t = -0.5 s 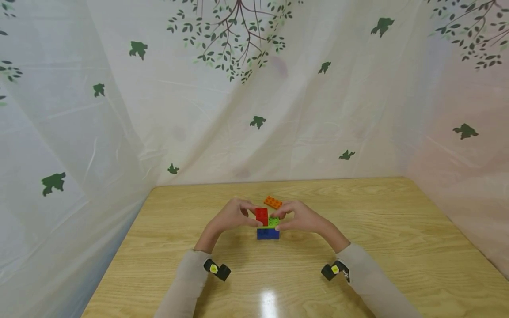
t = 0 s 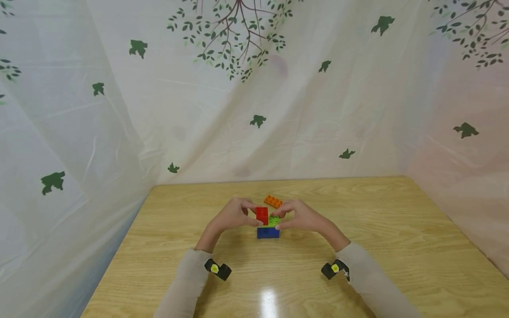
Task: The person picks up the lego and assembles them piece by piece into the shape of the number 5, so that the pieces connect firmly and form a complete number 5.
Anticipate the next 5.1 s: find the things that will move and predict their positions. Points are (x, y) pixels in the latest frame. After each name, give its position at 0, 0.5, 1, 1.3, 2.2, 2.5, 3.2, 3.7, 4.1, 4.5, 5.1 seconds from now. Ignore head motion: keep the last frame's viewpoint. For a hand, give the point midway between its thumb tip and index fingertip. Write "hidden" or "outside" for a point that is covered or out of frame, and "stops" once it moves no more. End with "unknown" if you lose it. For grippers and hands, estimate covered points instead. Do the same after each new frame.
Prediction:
right hand: (273, 223) (274, 223) (273, 223) (273, 223) (274, 223) (274, 223) (274, 219) (277, 202) (278, 199) (277, 203) (276, 205)

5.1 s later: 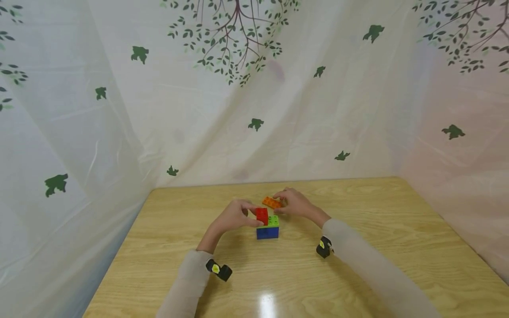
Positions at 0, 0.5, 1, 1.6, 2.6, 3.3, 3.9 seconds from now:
orange lego brick: (272, 203) (272, 202) (273, 202) (275, 203) (274, 191) (270, 198) (270, 205)
right hand: (274, 206) (273, 205) (274, 204) (276, 204) (275, 193) (270, 200) (269, 207)

